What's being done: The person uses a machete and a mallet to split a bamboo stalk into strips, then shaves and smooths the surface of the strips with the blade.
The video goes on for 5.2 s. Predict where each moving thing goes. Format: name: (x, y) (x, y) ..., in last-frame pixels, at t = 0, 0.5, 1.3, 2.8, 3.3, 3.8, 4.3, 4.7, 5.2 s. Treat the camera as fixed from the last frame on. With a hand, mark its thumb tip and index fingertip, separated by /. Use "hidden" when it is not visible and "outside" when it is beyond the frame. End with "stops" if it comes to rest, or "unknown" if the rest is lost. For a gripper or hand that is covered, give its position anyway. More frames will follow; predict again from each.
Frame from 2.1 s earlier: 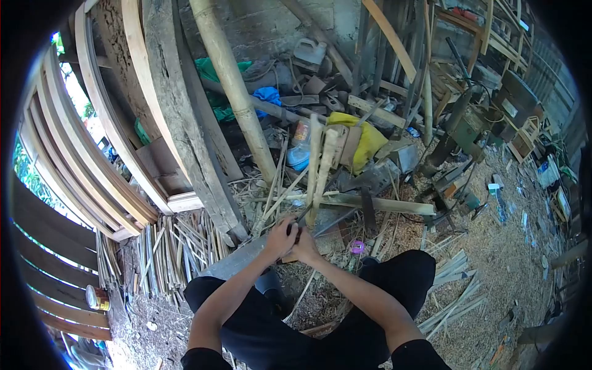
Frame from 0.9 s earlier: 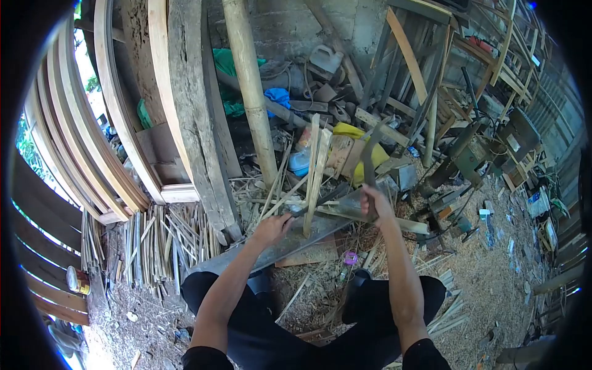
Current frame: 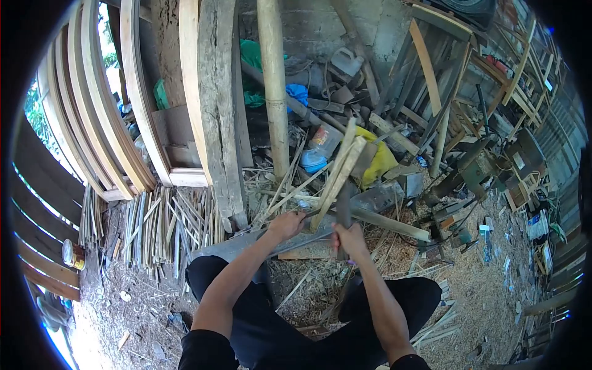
machete with black handle: (311, 214) (318, 215) (314, 217) (315, 223) (317, 225) (289, 206) (277, 197) (281, 197) (311, 195)
dark wooden mallet: (343, 211) (340, 233) (338, 232) (368, 216) (366, 223) stops
pale split bamboo slat: (339, 179) (363, 185) (357, 185) (260, 212) (266, 220) (262, 149) (260, 126) (241, 129) (277, 140)
thin bamboo strip: (338, 165) (358, 173) (351, 171) (276, 288) (275, 289) (310, 285) (330, 243) (301, 202) (304, 186)
left hand: (306, 220)/(301, 216) (313, 221)/(310, 216) (308, 223)/(308, 218) (304, 232)/(295, 228) (305, 225)/(298, 224) (274, 208)/(265, 208) (258, 198)/(246, 203) (261, 200)/(251, 210) (294, 200)/(287, 203)
right hand: (334, 223)/(337, 234) (334, 252)/(337, 258) (333, 249)/(335, 253) (362, 235)/(371, 235) (310, 251)/(319, 251) (295, 262)/(299, 264) (326, 228)/(330, 226) (312, 190)/(316, 186) (295, 209)/(291, 214)

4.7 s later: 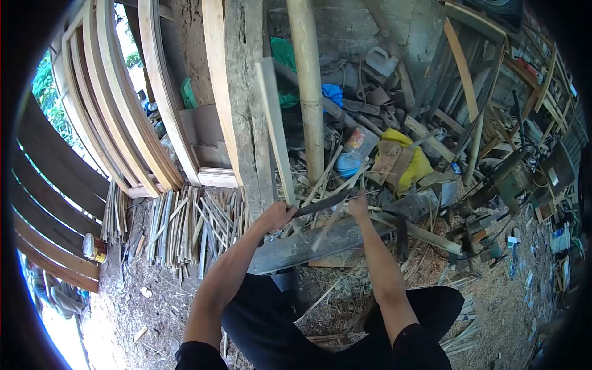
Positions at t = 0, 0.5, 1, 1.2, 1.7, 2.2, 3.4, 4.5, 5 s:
machete with black handle: (317, 205) (348, 205) (343, 237) (339, 245) (366, 200) (372, 183) (385, 143) (375, 155) (369, 160)
pale split bamboo slat: (276, 132) (314, 145) (313, 209) (310, 195) (305, 174) (297, 143) (324, 160) (370, 195) (372, 198)
thin bamboo strip: (337, 211) (340, 194) (340, 194) (340, 194) (340, 194) (340, 194) (340, 194) hidden hidden
left hand: (296, 208)/(284, 218) (330, 210)/(322, 212) (333, 244)/(327, 247) (331, 242)/(326, 240) (316, 200)/(312, 195) (304, 163)/(300, 157) (329, 149)/(329, 146) (373, 194)/(373, 171) (377, 205)/(379, 181)
right hand: (348, 198)/(352, 193) (332, 219)/(326, 224) (330, 250)/(323, 255) (332, 250)/(324, 256) (353, 227)/(355, 236) (361, 197)/(361, 202) (364, 171)/(366, 175) (391, 226)/(398, 219) (389, 230)/(394, 225)

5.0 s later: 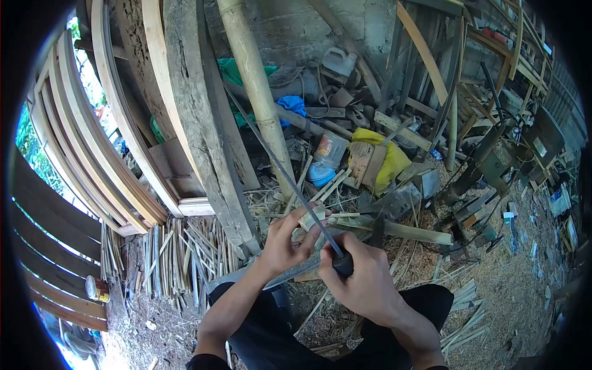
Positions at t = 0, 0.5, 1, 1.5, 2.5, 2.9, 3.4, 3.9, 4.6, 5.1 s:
machete with black handle: (294, 187) (295, 188) (294, 187) (316, 177) (309, 134) (299, 163) (309, 132) (341, 146) (328, 196) (327, 209)
pale split bamboo slat: (312, 222) (311, 222) (312, 222) (324, 218) (327, 197) (323, 205) (328, 192) (344, 189) (342, 192) (321, 189)
left hand: (321, 227)/(315, 204) (320, 230)/(316, 206) (321, 231)/(317, 206) (324, 232)/(320, 218) (320, 227)/(311, 223) (321, 230)/(317, 220) (322, 223)/(317, 214) (329, 228)/(326, 222) (305, 203)/(304, 197) (322, 170)/(309, 178)
right hand: (325, 258)/(333, 251) (324, 256)/(332, 250) (323, 257)/(332, 250) (330, 243)/(347, 225) (337, 225)/(345, 217) (331, 221)/(340, 212) (334, 201)/(343, 197) (369, 189)/(376, 185) (340, 228)/(347, 225) (330, 220)/(341, 217)

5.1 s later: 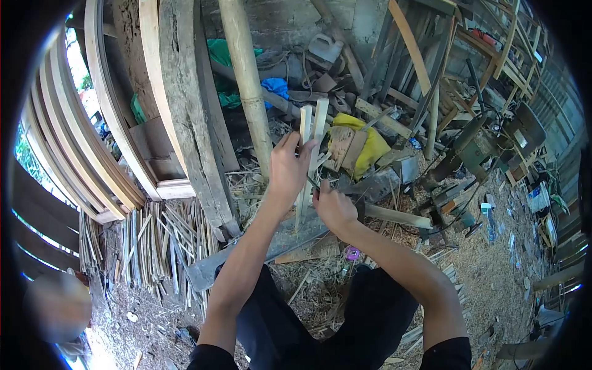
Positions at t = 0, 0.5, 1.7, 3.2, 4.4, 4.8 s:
machete with black handle: (313, 183) (301, 210) (309, 215) (319, 223) (300, 236) (300, 236)
pale split bamboo slat: (308, 162) (293, 162) (325, 159) (349, 164) (291, 161) (281, 161)
left hand: (312, 140)/(298, 148) (292, 139)/(281, 148) (258, 159)/(253, 150) (247, 145)/(244, 141) (285, 172)/(280, 171) (275, 166)/(275, 166)
right hand: (316, 194)/(326, 192) (302, 219)/(312, 213) (310, 222)/(316, 229) (322, 217)/(334, 214) (298, 243)/(309, 248) (296, 245)/(304, 253)

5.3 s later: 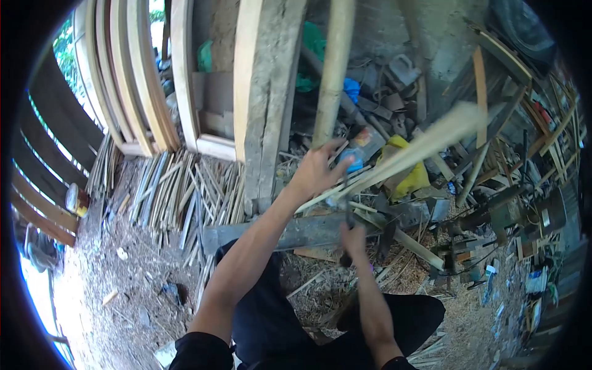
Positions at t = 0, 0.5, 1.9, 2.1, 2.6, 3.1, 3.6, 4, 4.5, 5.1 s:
machete with black handle: (349, 216) (342, 234) (340, 222) (336, 233) (337, 231) (398, 222) (399, 215) (425, 236) (424, 238) (440, 240)
dark wooden mallet: (387, 239) (387, 239) (387, 239) (387, 239) (387, 239) (387, 239) (387, 239) (387, 239) (404, 231) (430, 258)
pale split bamboo slat: (393, 165) (404, 209) (354, 161) (354, 164) (339, 160) (314, 159) (341, 196) stops
left hand: (352, 159)/(342, 142) (361, 175)/(347, 147) (358, 178)/(357, 176) (358, 178)/(357, 174) (345, 167)/(347, 167) (309, 141)/(303, 148) (346, 181)/(340, 179) (376, 234)/(364, 230) (403, 230)/(400, 245) (420, 256)/(414, 263)
right hand: (342, 223)/(348, 229) (339, 244)/(344, 240) (335, 230)/(339, 239) (332, 236)/(335, 245) (334, 247)/(335, 256) (390, 230)/(395, 241) (396, 218)/(399, 230) (418, 238)/(419, 245) (421, 233)/(418, 245) (432, 244)/(440, 244)

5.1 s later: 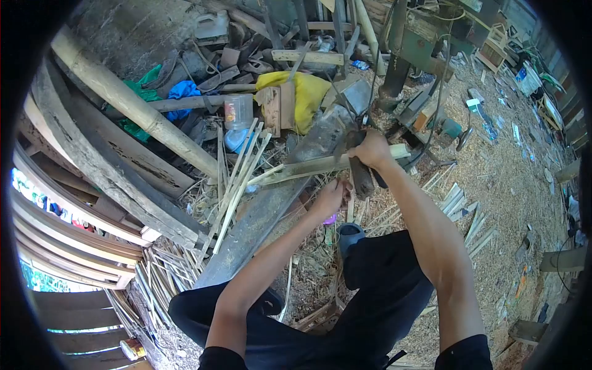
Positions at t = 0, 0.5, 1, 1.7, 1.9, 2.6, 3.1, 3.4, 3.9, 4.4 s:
machete with black handle: (356, 141) (404, 116) (409, 109) (404, 50) (359, 118) (324, 148) (259, 107) (135, 96) (100, 172) (114, 180)
dark wooden mallet: (359, 171) (400, 159) (405, 155) (399, 120) (356, 146) (321, 176) (259, 234) (259, 234) hidden hidden
wide bamboo section: (328, 165) (329, 164) (338, 178) (234, 105) (208, 133) (189, 143) (180, 167) (166, 187) stops
left hand: (343, 180)/(347, 190) (345, 171)/(334, 149) (339, 194)/(336, 167) (240, 89)/(222, 96) (191, 111)/(182, 122) (186, 159)/(182, 159) (169, 170)/(167, 172) (155, 193)/(150, 189) (161, 200)/(155, 192) (168, 207)/(161, 196)
right hand: (348, 155)/(364, 144) (392, 142)/(404, 137) (398, 138)/(409, 129) (392, 100)/(408, 94) (352, 140)/(361, 130) (323, 170)/(334, 158) (265, 129)/(281, 139) (154, 138)/(170, 162) (129, 233)/(146, 229) (136, 234)/(153, 224)

